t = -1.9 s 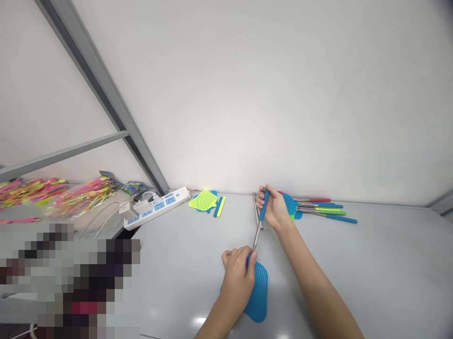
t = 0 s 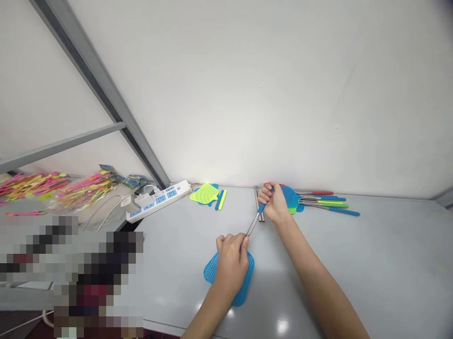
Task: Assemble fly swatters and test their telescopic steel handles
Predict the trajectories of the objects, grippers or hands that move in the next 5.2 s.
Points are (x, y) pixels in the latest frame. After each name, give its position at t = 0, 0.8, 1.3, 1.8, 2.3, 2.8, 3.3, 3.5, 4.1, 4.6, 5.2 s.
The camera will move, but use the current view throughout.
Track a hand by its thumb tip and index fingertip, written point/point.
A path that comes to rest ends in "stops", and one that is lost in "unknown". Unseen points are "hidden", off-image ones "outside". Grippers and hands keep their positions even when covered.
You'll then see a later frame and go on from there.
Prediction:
blue fly swatter with steel handle: (246, 239) (261, 208) (304, 203) (297, 199) stops
neon yellow swatter head: (205, 193) (205, 193) (205, 193) (208, 191) (208, 194) (208, 194) (203, 191) (200, 188) (215, 197) (226, 205) (225, 206)
left hand: (247, 240)/(251, 248) (236, 211)/(241, 201) (239, 194)/(244, 195) (211, 190)/(212, 195) (201, 193)/(196, 189) (210, 196)/(198, 190) (195, 190)/(190, 181) (189, 184)/(185, 179) (207, 185)/(209, 186) (215, 194)/(218, 193) (213, 196)/(215, 194)
right hand: (268, 182)/(271, 189) (301, 180)/(294, 188) (352, 209)/(345, 209) (337, 204)/(335, 205) (331, 206)/(326, 201) (331, 208)/(325, 201) (330, 207)/(325, 201) (331, 206)/(326, 201) (272, 213)/(264, 212) stops

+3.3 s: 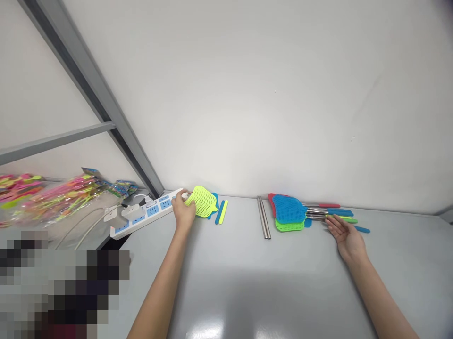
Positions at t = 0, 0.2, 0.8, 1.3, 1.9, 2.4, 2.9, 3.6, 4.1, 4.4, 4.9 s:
neon yellow swatter head: (202, 201) (199, 198) (216, 209) (227, 218) (226, 220) (229, 235) (228, 233) (228, 235) (230, 236) stops
telescopic steel rod: (265, 218) (265, 218) (265, 218) (265, 218) (269, 223) (272, 231) (281, 239) (274, 238) (288, 260) (303, 278) (286, 296)
left hand: (194, 201)/(188, 190) (188, 194)/(183, 187) (208, 196)/(209, 196) (217, 206)/(219, 204) (214, 208)/(217, 206) (215, 221)/(218, 219) (215, 222)/(216, 219) (215, 222)/(217, 220) (216, 224)/(218, 223) stops
right hand: (340, 222)/(334, 215) (342, 221)/(337, 215) (283, 232)/(272, 229) (285, 231)/(272, 229) (283, 232)/(272, 233) (283, 234)/(272, 237) (293, 243)/(287, 247) (286, 247)/(288, 248) (293, 258)/(298, 266) (307, 272)/(309, 285) (297, 295)/(299, 306)

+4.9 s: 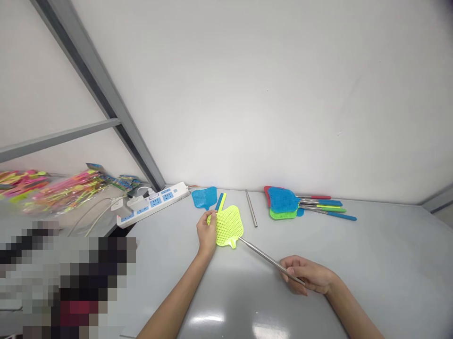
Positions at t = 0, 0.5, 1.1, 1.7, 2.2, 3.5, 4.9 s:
neon yellow swatter head: (229, 226) (227, 224) (223, 219) (223, 218) stops
telescopic steel rod: (272, 261) (270, 265) (266, 250) (346, 235) hidden (272, 235) (260, 234)
left hand: (216, 214)/(218, 212) (214, 214)/(216, 213) (208, 215)/(210, 214) stops
right hand: (286, 270)/(287, 280) (286, 273)/(286, 283) (286, 257)/(281, 267) (350, 248)/(343, 249) unknown

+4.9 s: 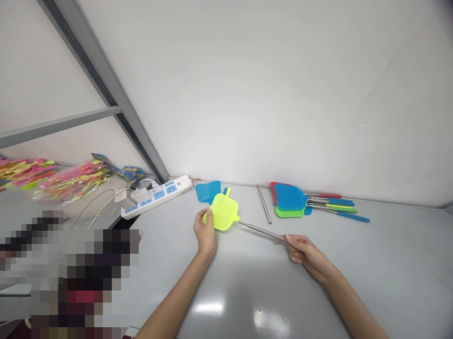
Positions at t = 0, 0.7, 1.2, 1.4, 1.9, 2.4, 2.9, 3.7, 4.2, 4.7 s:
neon yellow swatter head: (224, 212) (224, 210) (225, 209) (228, 208) (231, 204) (233, 204) (234, 204) (233, 206) (235, 209) (236, 210)
telescopic steel rod: (265, 233) (264, 228) (267, 229) (270, 229) (272, 227) (273, 227) (274, 227) (272, 228) (275, 231) (276, 231)
left hand: (210, 211)/(210, 210) (210, 210)/(208, 207) (211, 210)/(209, 205) (215, 211)/(211, 204) (224, 212)/(215, 198) (230, 215)/(217, 199) (231, 215)/(217, 199) (230, 216)/(217, 202) (234, 220)/(221, 205) (235, 222)/(221, 208)

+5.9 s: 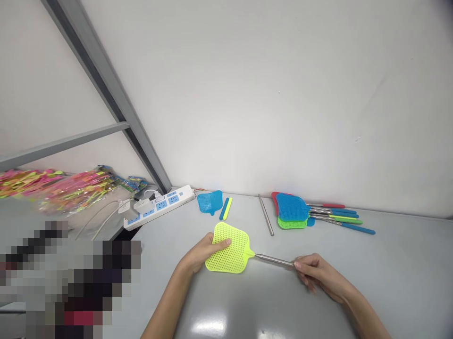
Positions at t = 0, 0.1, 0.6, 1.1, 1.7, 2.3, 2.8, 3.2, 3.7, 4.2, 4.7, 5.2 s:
neon yellow swatter head: (230, 250) (230, 253) (232, 254) (234, 255) (237, 255) (234, 251) (232, 244) (232, 246) (232, 248) (234, 249) (242, 250) (256, 260)
telescopic steel rod: (277, 261) (276, 261) (277, 264) (278, 264) (280, 265) (282, 262) (281, 246) (280, 248) (282, 255) (282, 255) (290, 254) (305, 245)
left hand: (231, 241)/(236, 244) (231, 244)/(236, 244) (238, 244)/(240, 242) (241, 245)/(240, 242) (243, 245)/(243, 243) (236, 237)/(241, 241) (232, 229)/(238, 232) (232, 231)/(235, 233) (233, 233)/(237, 235) (239, 236)/(239, 240) (241, 237)/(246, 239) (248, 250)/(256, 250)
right hand: (297, 262)/(305, 280) (297, 263)/(302, 281) (296, 266)/(292, 278) (297, 266)/(294, 279) (299, 266)/(296, 279) (300, 258)/(289, 261) (306, 248)/(298, 250) (305, 248)/(301, 255) (306, 257)/(308, 272) (306, 257)/(306, 269) (314, 254)/(319, 268) (326, 239)/(330, 250)

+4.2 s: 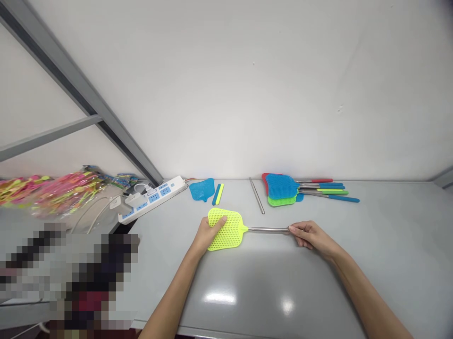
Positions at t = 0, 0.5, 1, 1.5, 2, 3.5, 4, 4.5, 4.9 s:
neon yellow swatter head: (226, 230) (233, 230) (246, 236) (257, 218) (281, 226) (361, 292) (317, 279) (284, 246) (252, 244)
telescopic steel rod: (271, 230) (278, 228) (292, 219) (298, 213) (311, 216) (335, 233) (335, 231) (325, 225) (295, 218)
neon yellow handle grip: (220, 194) (220, 194) (220, 194) (220, 194) (228, 198) (231, 214) (219, 234) (224, 246) (230, 259)
left hand: (229, 217)/(230, 221) (231, 218)/(237, 220) (237, 229)/(245, 228) (229, 220)/(229, 208) (231, 223)/(230, 211) (221, 213)/(219, 210) (223, 220)/(223, 219) (252, 236)/(257, 248) (249, 229)/(254, 237)
right hand: (292, 228)/(293, 239) (299, 226)/(304, 237) (311, 211)/(314, 220) (318, 208)/(321, 216) (322, 210)/(325, 215) (326, 207)/(327, 214) (338, 215)/(339, 220) (338, 213)/(336, 218) (311, 208)/(305, 213)

